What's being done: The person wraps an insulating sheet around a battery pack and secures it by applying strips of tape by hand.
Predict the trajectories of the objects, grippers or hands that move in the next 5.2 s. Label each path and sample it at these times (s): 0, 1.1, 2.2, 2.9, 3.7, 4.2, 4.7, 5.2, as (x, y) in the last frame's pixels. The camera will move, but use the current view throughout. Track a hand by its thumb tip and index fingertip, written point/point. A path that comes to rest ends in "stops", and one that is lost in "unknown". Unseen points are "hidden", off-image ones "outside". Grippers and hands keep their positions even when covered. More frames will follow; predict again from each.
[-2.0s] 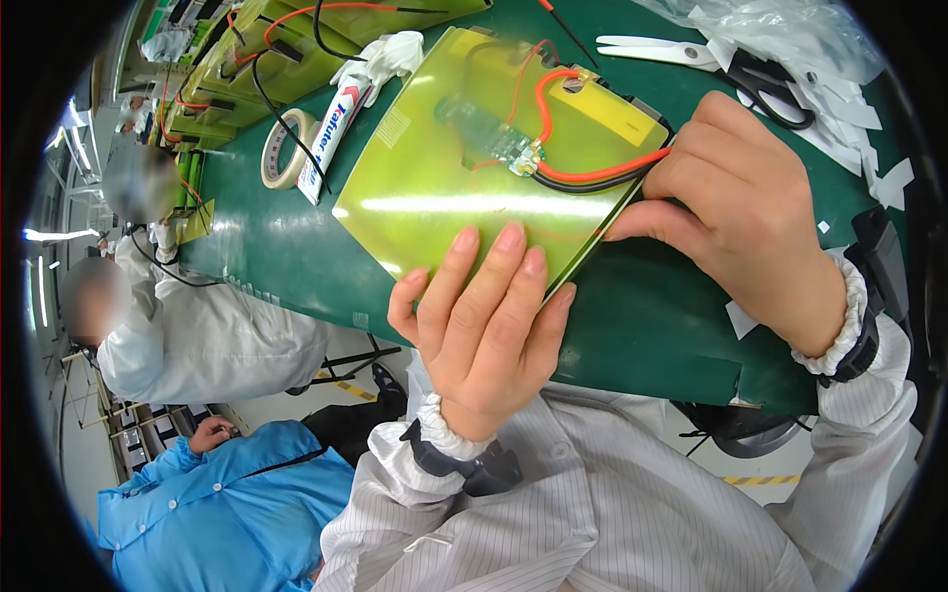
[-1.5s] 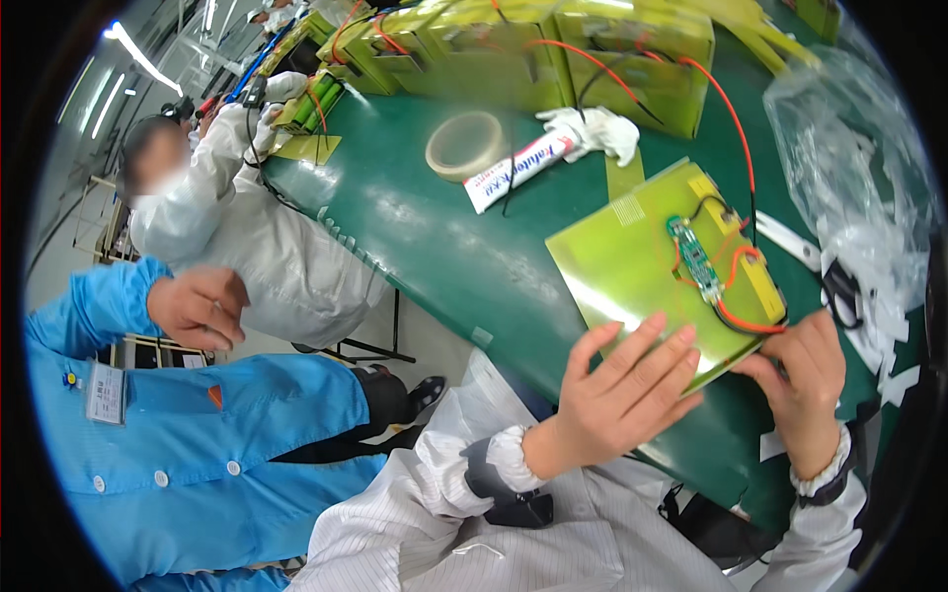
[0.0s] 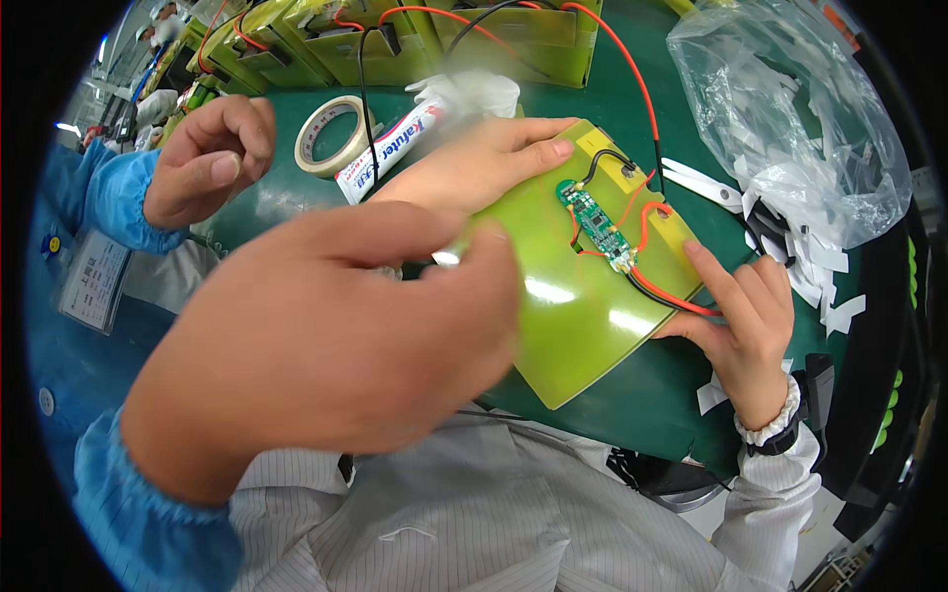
battery pack in yellow-green insulating sheet: (585, 266) (580, 257) (573, 253) (565, 246) (560, 242) (563, 238) (570, 252) (572, 249)
left hand: (565, 256)/(572, 218) (561, 349)/(569, 313) (553, 349)/(544, 336) (571, 335)/(582, 321) (553, 352)/(556, 320) (553, 334)/(580, 306) (531, 342)/(540, 313) (540, 368)/(550, 339)
right hand: (669, 328)/(695, 245) (667, 350)/(700, 247) (629, 369)/(629, 357) (704, 357)/(681, 319) (701, 219)/(676, 195) (703, 219)/(682, 203) (716, 392)/(705, 359) (647, 416)/(618, 377)

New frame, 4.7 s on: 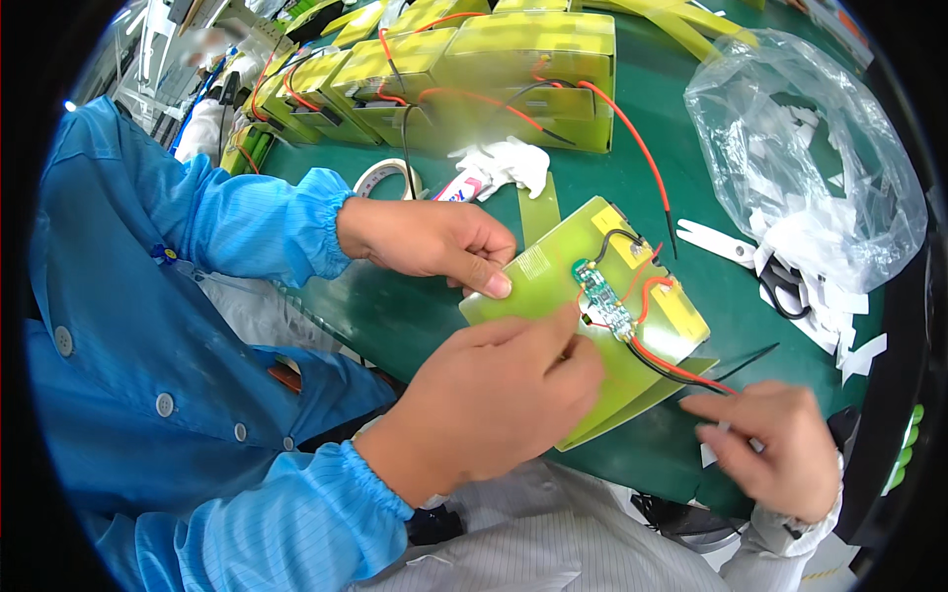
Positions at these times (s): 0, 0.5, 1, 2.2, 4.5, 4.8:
left hand: (555, 386)/(564, 362) (562, 407)/(572, 384) (560, 443)/(561, 428) (556, 470)/(565, 438) (536, 393)/(542, 385) (536, 407)/(536, 400)
right hand: (708, 437)/(700, 407) (652, 455)/(629, 419) (639, 422)/(638, 409) (626, 413)/(628, 406) (649, 404)/(647, 396) (764, 369)/(758, 329)

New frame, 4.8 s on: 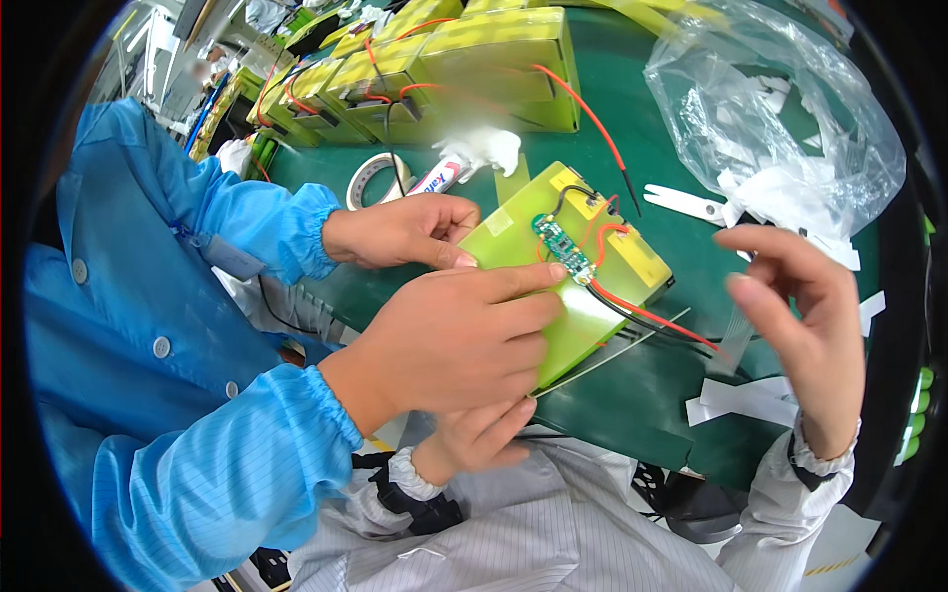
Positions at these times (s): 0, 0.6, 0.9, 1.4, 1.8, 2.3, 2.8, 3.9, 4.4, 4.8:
Kafuter glue tube: (437, 179) (437, 179) (437, 179) (414, 199) (445, 52) outside (498, 50) (666, 156) (652, 161) (663, 170)
crumpled white cloth: (486, 149) (486, 149) (486, 149) (485, 153) (485, 158) (529, 109) (458, 138) (451, 162) stops
strip of clear fiber tape: (733, 340) (604, 440) (586, 446) (559, 453) (574, 478) (518, 468) hidden (420, 233) (457, 211) (507, 146)
left hand: (507, 361)/(506, 353) (517, 346)/(504, 342) (498, 363)/(492, 362) (534, 386)/(554, 374) (573, 433)/(598, 422) (545, 437)/(542, 429) (447, 158)/(373, 106) (476, 302)/(461, 251) (501, 295)/(477, 230) (543, 246)/(528, 188)
right hand: (731, 297)/(719, 258) (652, 406)/(610, 352) (540, 106)/(494, 73) (457, 180)/(446, 172) (462, 113)/(447, 72) outside (489, 50)/(499, 49) (712, 103)/(673, 112) (691, 111)/(657, 118) (704, 127)/(669, 128)

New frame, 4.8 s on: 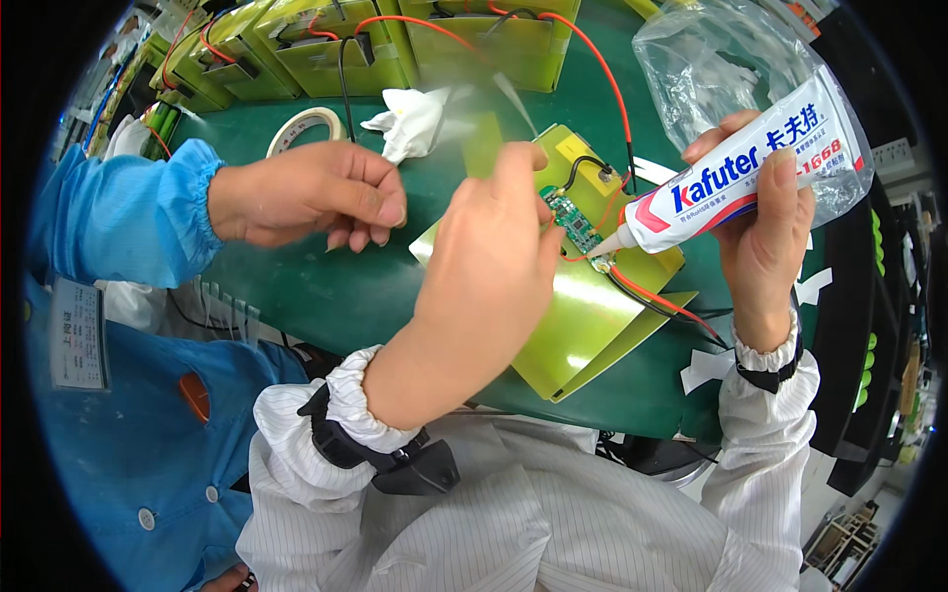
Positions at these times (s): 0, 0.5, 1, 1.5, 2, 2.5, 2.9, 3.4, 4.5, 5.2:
battery pack in yellow-green insulating sheet: (570, 266) (570, 266) (570, 266) (570, 266) (570, 266) (570, 266) (570, 266) (570, 266) (570, 266) (574, 234)
Kafuter glue tube: (733, 175) (751, 183) (752, 187) (747, 187) (751, 196) (735, 173) (742, 173) (794, 76) (378, 44) (380, 133)
strip of clear fiber tape: (512, 107) (509, 106) (513, 121) (511, 125) (521, 124) (524, 116) (527, 282) hidden hidden hidden
left hand: (544, 227)/(540, 160) (549, 221)/(531, 161) (553, 221)/(531, 175) (553, 220)/(527, 176) (558, 220)/(532, 177) (558, 221)/(533, 182) (531, 344)/(522, 310) (558, 404)/(526, 368) (532, 299)/(558, 320) (557, 359)/(557, 326)
right hand: (782, 148)/(712, 123) (789, 171)/(719, 132) (790, 171)/(722, 126) (787, 167)/(721, 131) (794, 196)/(727, 134) (789, 152)/(724, 126) (794, 154)/(728, 126) (844, 68)/(788, 28) (358, 61)/(379, 52) (361, 94)/(355, 79)

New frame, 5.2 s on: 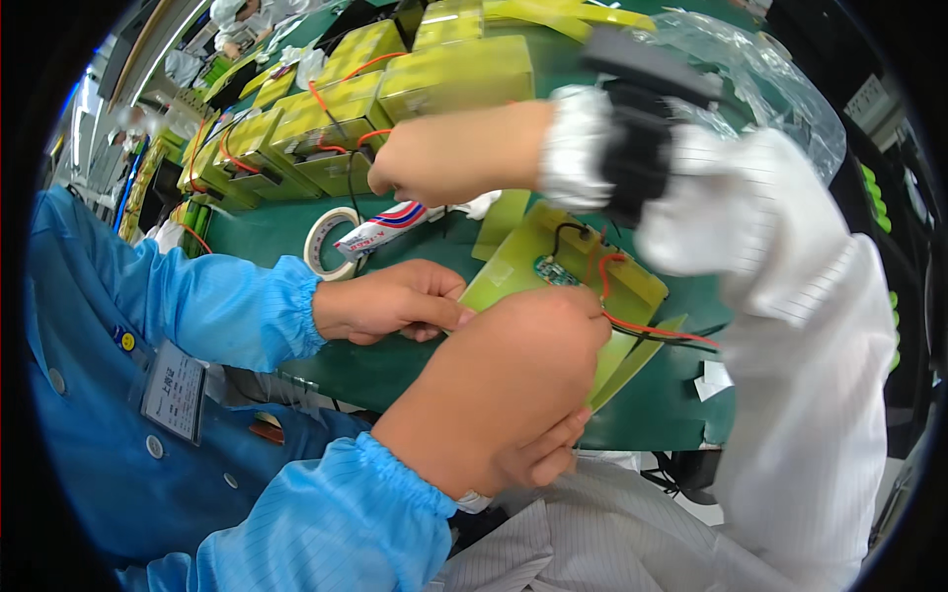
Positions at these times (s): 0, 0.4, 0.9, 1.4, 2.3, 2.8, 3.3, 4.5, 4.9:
battery pack in yellow-green insulating sheet: (570, 289) (567, 296) (558, 298) (554, 299) (548, 303) (544, 305) (549, 305) stops
left hand: (572, 394)/(567, 367) (552, 382)/(554, 361) (561, 385)/(559, 365) (559, 402)/(557, 372) (567, 404)/(563, 368) (549, 399)/(549, 358) (564, 390)/(566, 362) (563, 415)/(566, 428) (576, 416)/(560, 433)
right hand: (379, 202)/(372, 188) (707, 334)/(707, 318) (660, 341)/(664, 328) stops

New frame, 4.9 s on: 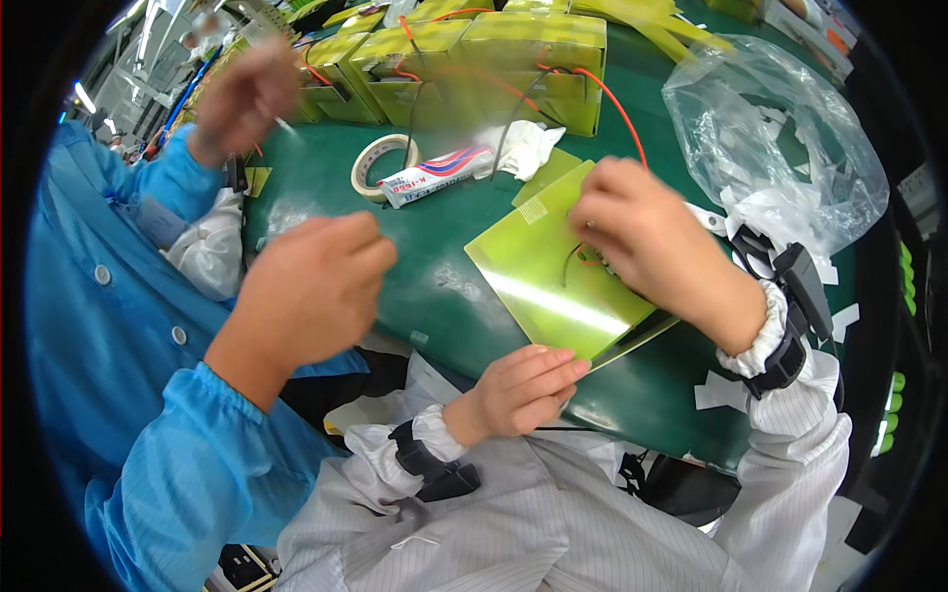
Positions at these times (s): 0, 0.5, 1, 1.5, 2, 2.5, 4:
strip of clear fiber tape: hidden (443, 208) (440, 211) (453, 245) (538, 305) hidden (708, 368)
left hand: (567, 384)/(547, 395) (494, 264)/(473, 228) (498, 261)/(475, 228) (519, 296)/(474, 236) (590, 346)/(591, 302) (620, 355)/(612, 342) (608, 341)/(602, 330)
right hand: (590, 235)/(586, 221) (630, 369)/(661, 324) (666, 302)/(700, 248) (662, 278)/(665, 240) (656, 304)/(658, 242) (675, 317)/(674, 283) (749, 378)/(749, 376)

